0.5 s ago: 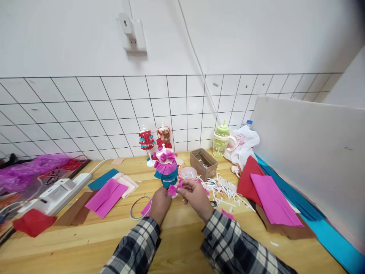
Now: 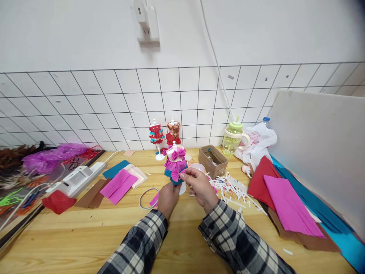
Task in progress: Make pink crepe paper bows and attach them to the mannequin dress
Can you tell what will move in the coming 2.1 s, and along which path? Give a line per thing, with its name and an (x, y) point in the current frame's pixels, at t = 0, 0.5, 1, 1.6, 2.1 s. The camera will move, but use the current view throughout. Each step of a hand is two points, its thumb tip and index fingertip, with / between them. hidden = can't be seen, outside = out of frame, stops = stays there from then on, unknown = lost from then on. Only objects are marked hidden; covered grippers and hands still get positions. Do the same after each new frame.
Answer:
small pink crepe paper bow: (178, 174) (179, 174) (180, 173) (182, 172) (189, 179)
right hand: (180, 174)/(181, 175) (180, 175)/(183, 176) (181, 173)/(184, 174) (185, 172)/(191, 171) (192, 180)/(194, 179)

